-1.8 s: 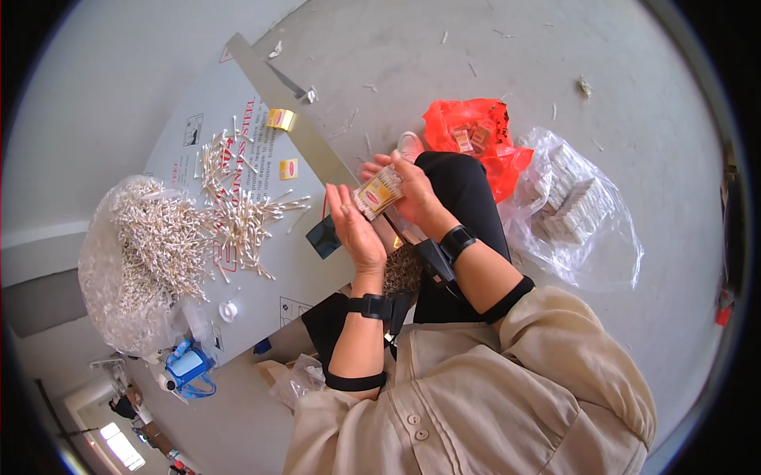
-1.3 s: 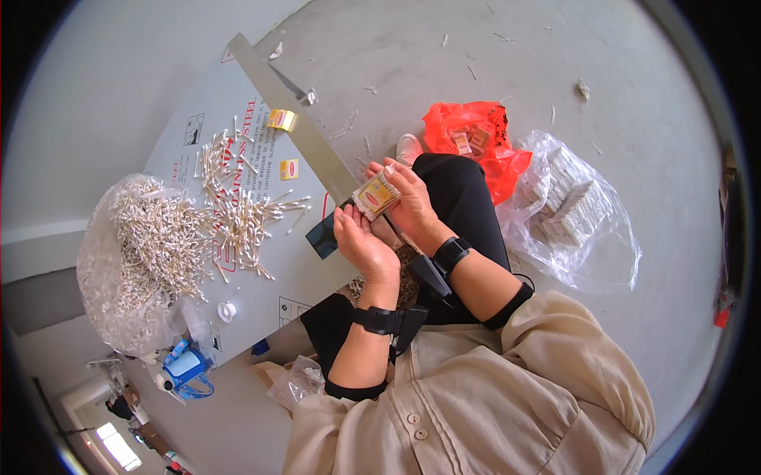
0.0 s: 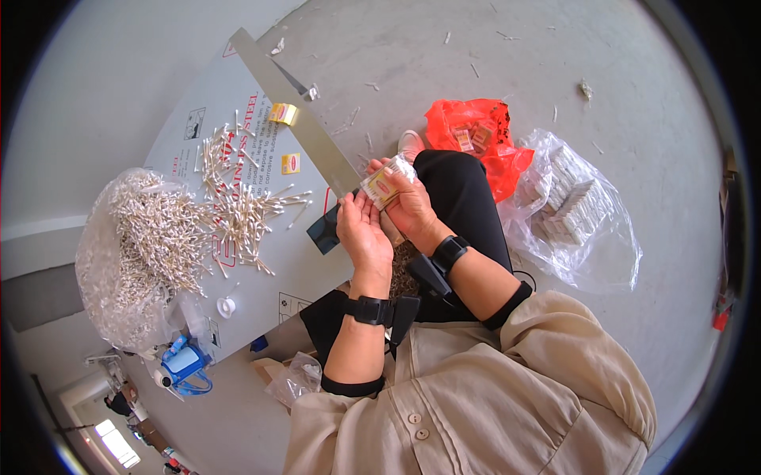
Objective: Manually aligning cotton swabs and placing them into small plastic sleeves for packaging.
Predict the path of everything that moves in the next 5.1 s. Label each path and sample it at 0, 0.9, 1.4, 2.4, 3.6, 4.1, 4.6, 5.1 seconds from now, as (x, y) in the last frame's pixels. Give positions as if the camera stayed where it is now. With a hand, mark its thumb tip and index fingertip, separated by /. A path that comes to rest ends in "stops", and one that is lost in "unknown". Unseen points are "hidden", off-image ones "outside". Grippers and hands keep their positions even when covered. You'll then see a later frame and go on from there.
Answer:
clear sleeve of cotton swabs with yellow label: (386, 183) (390, 179) (392, 176) (443, 135) (347, 263) (344, 247) stops
left hand: (337, 197)/(350, 191) (326, 197)/(349, 188) (331, 193)/(352, 186) (358, 173)/(368, 165) (335, 264)/(333, 266) (340, 247)/(334, 244) (353, 231)/(349, 232) (344, 235)/(347, 232)
right hand: (386, 171)/(384, 159) (386, 169)/(382, 160) (387, 167)/(384, 159) (427, 139)/(422, 132) (373, 233)/(374, 238) (363, 241)/(356, 232) stops

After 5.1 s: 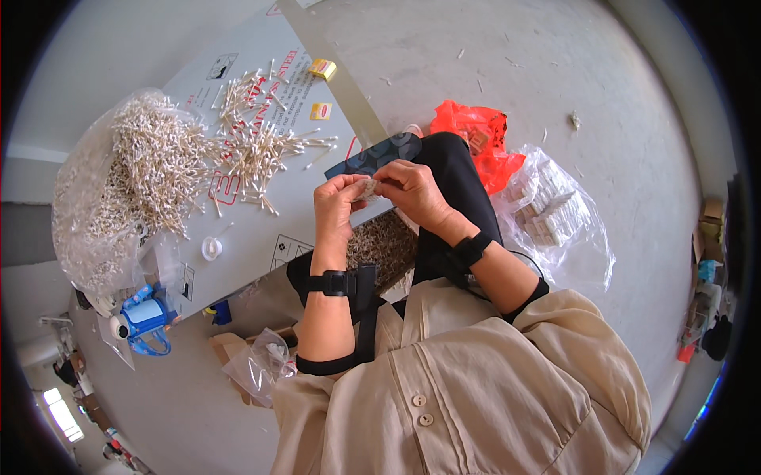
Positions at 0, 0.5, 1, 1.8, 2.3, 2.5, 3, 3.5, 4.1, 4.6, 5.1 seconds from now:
clear sleeve of cotton swabs with yellow label: (366, 189) (369, 189) (368, 191) (366, 190) (356, 190) (356, 188) (349, 194) (349, 193) (371, 189) (412, 169) (406, 165)
left hand: (363, 180)/(366, 179) (368, 182)/(367, 182) (361, 189)/(361, 182) (355, 200)/(350, 197) (345, 193)/(341, 195) (345, 192)/(343, 190) (347, 201)/(347, 184) (345, 201)/(345, 195) (356, 203)/(359, 199) (389, 181)/(389, 178) (381, 172)/(385, 169)
right hand: (379, 187)/(379, 180) (381, 187)/(380, 183) (382, 188)/(383, 185) (379, 188)/(385, 184) (372, 189)/(377, 186) (373, 187)/(373, 183) (363, 194)/(363, 190) (365, 200)/(362, 192) (379, 192)/(387, 192) (405, 166)/(407, 170) (410, 160)/(412, 165)

